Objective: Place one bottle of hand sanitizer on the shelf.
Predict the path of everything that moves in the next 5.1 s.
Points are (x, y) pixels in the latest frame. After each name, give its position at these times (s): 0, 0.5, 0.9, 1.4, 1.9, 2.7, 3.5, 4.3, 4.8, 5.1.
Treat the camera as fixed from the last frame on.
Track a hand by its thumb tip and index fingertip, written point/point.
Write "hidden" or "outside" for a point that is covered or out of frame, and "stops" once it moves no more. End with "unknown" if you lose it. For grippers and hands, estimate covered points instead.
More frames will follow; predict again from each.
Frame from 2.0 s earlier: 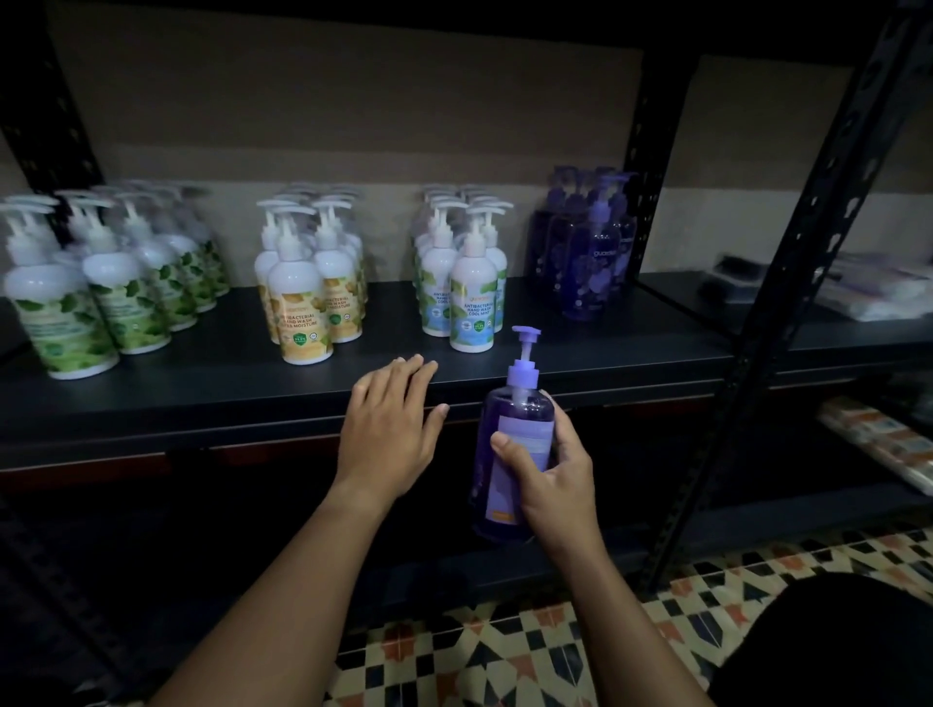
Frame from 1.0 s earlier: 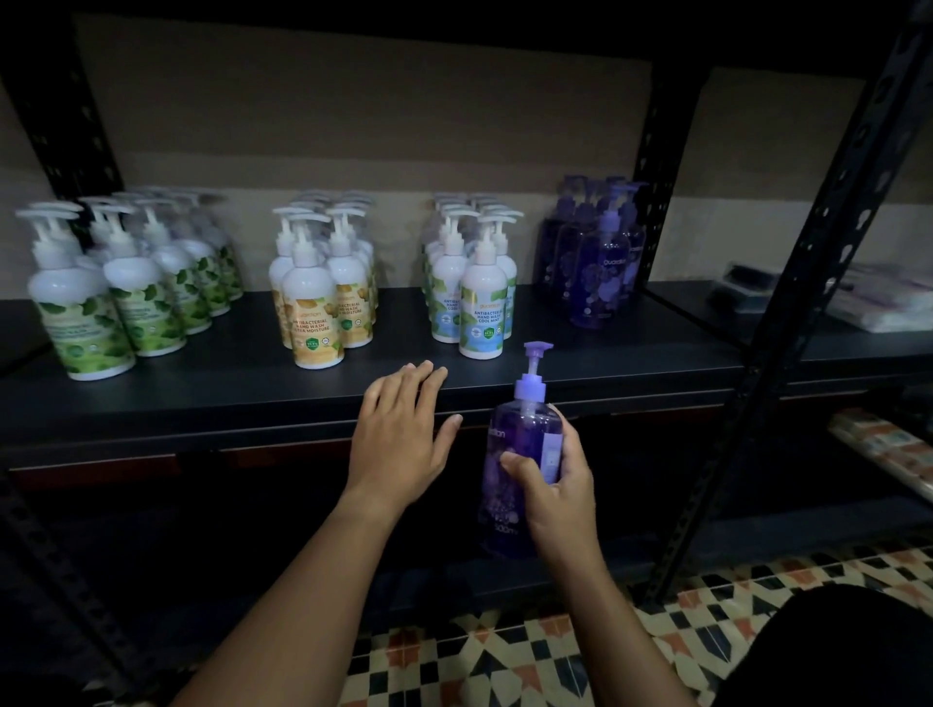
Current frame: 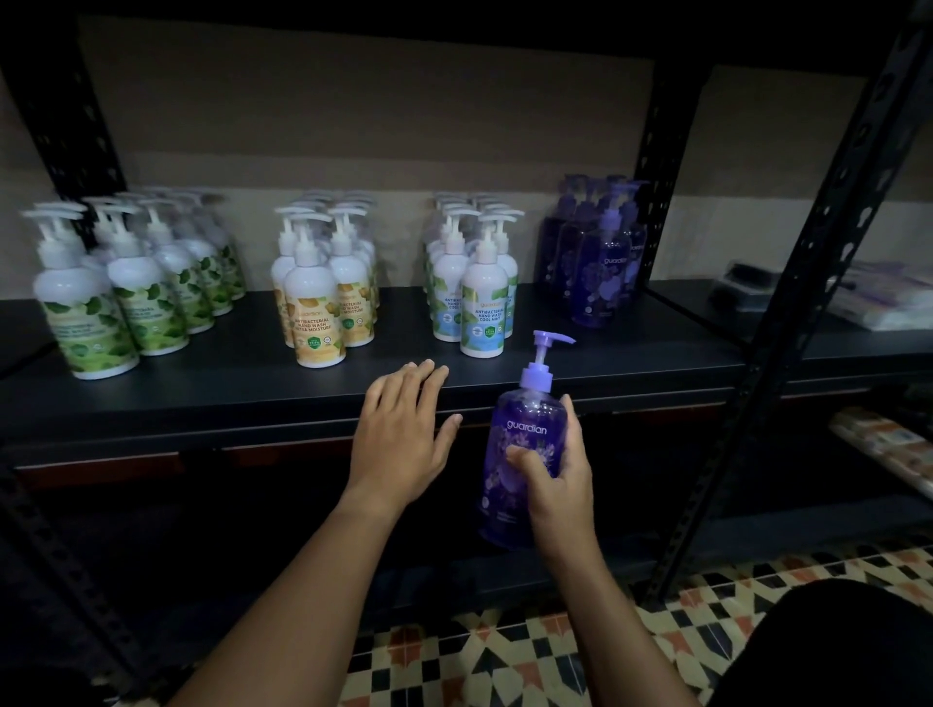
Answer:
purple pump bottle: (523, 452) (519, 454) (551, 423) (659, 317) (674, 295) (653, 267) (646, 268) (648, 264) (649, 262) (650, 257)
left hand: (449, 411)/(431, 370) (454, 411)/(432, 373) (474, 412)/(452, 374) (582, 372)/(589, 353) (616, 367)/(605, 337) (614, 364)/(606, 334) (599, 357)/(605, 335) (600, 358)/(604, 335) (609, 311)/(592, 315) (636, 287)/(556, 243)
right hand: (500, 444)/(559, 390) (482, 465)/(539, 411) (521, 418)/(587, 371) (634, 313)/(701, 275) (650, 298)/(710, 260) (626, 293)/(660, 264) (621, 289)/(665, 280) (631, 310)/(653, 281) (629, 297)/(671, 263) (679, 243)/(677, 249)

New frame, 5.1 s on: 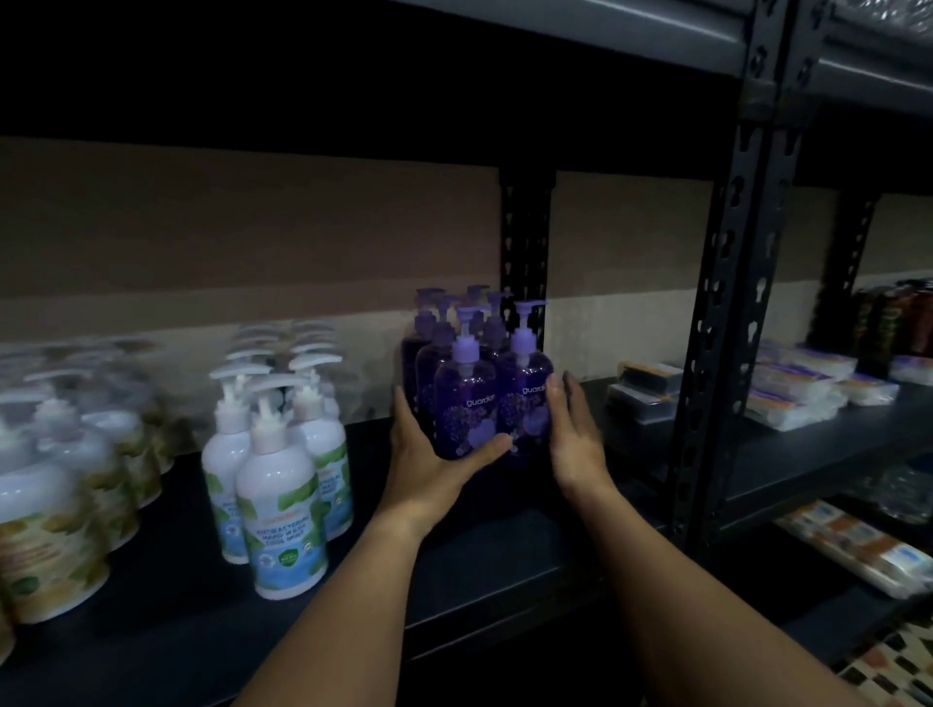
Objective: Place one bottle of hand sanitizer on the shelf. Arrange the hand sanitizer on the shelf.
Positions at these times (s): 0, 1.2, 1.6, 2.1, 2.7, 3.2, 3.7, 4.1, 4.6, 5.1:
left hand: (507, 441)/(406, 380) (500, 404)/(425, 335) (500, 404)/(418, 336) (492, 446)/(433, 382) (489, 541)/(452, 480) (251, 578)/(213, 579) (145, 429)/(231, 433) (131, 422)/(201, 415) (163, 396)/(233, 397) (167, 389)/(240, 394)
right hand: (552, 373)/(556, 369) (506, 391)/(525, 359) (494, 396)/(531, 357) (506, 424)/(536, 370) (485, 467)/(566, 413) (355, 484)/(370, 504) (351, 401)/(334, 422) (377, 388)/(351, 401) (371, 370)/(324, 402) (359, 360)/(323, 386)

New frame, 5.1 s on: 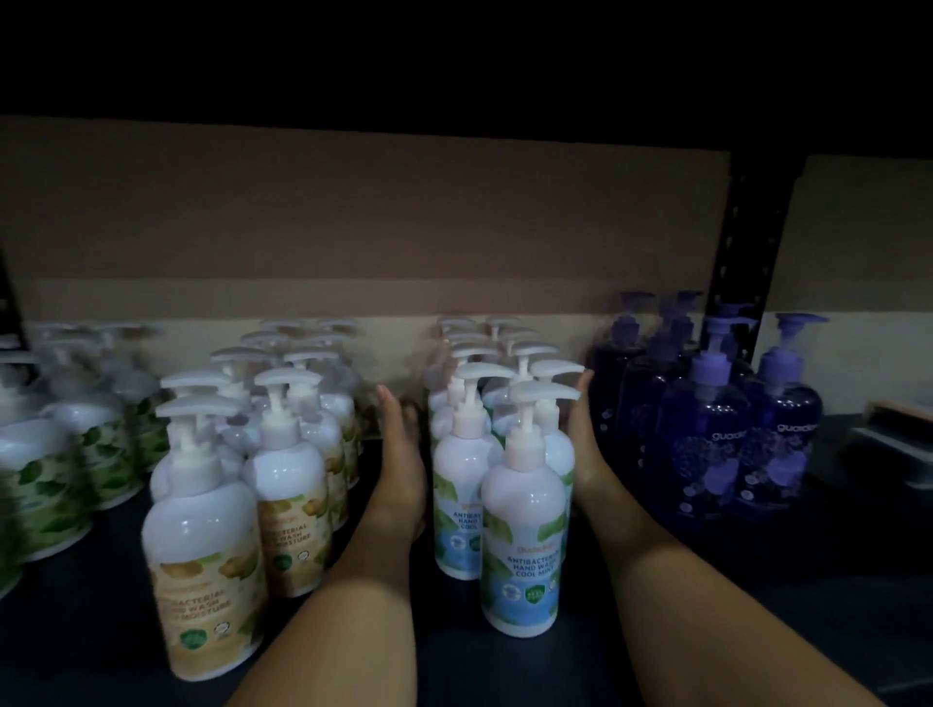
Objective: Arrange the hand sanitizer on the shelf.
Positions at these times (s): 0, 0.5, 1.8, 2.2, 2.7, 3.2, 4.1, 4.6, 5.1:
left hand: (388, 379)/(429, 388) (451, 467)/(427, 417) (465, 619)/(448, 646) (54, 666)/(99, 687) (72, 478)/(160, 471) (115, 442)/(225, 436) (155, 394)/(242, 414) (212, 403)/(273, 404) (207, 397)/(253, 403)
right hand: (563, 366)/(510, 389) (589, 446)/(551, 439) (558, 559)/(593, 573) (361, 611)/(392, 639) (372, 456)/(359, 462) (357, 424)/(315, 427) (380, 387)/(354, 395) (370, 377)/(343, 395) (368, 372)/(327, 395)

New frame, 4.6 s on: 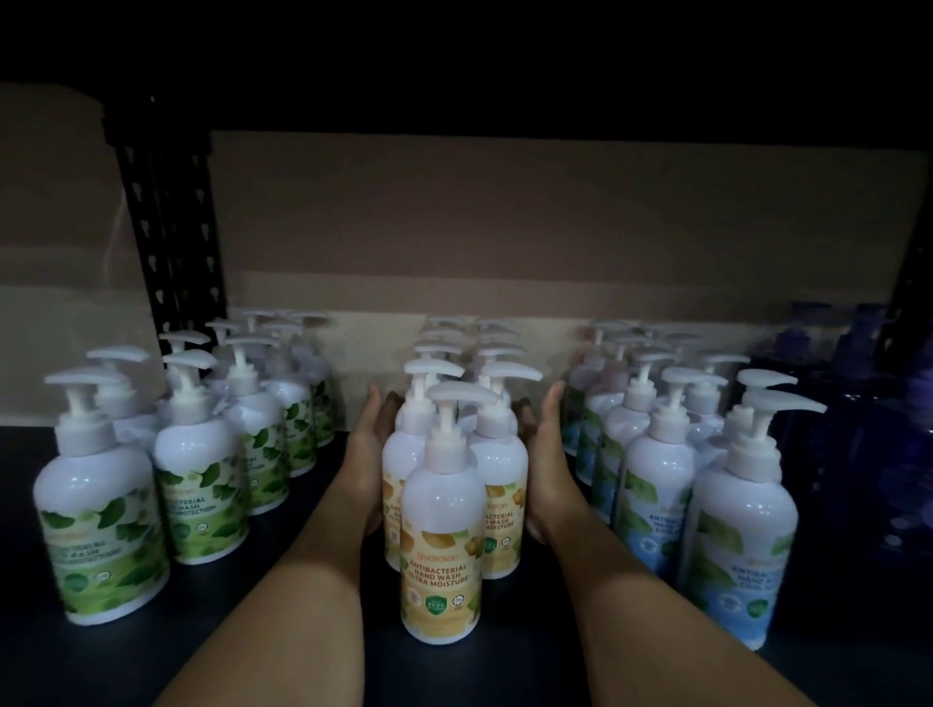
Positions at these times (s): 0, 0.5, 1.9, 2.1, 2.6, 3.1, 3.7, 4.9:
left hand: (385, 390)/(431, 395) (381, 384)/(408, 393) (452, 599)/(402, 465) (457, 602)/(382, 465) (240, 572)/(210, 573) outside/(60, 471) (11, 417)/(146, 427) (39, 420)/(164, 418)
right hand: (543, 376)/(493, 391) (541, 370)/(481, 390) (451, 588)/(508, 469) (456, 581)/(521, 472) (421, 617)/(444, 651) (267, 489)/(289, 478) (247, 411)/(306, 410) (291, 396)/(295, 394)

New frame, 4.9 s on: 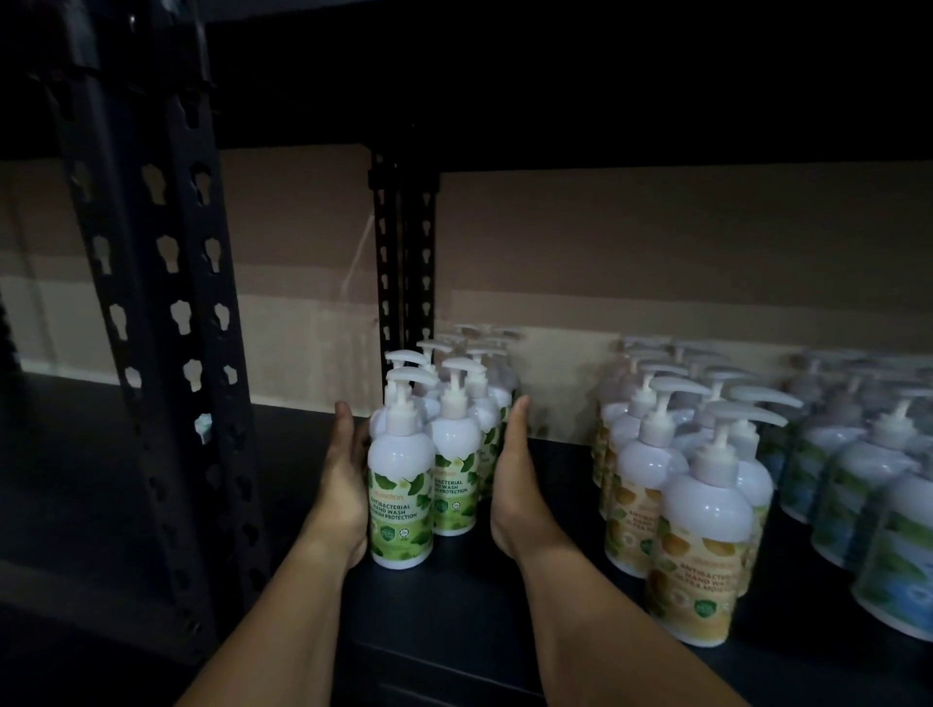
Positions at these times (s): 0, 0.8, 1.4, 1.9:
left hand: (345, 404)/(412, 411) (347, 406)/(419, 413) (351, 403)/(403, 404) (436, 518)/(366, 448)
right hand: (507, 401)/(489, 399) (495, 398)/(497, 397) (489, 423)/(506, 416) (456, 511)/(474, 467)

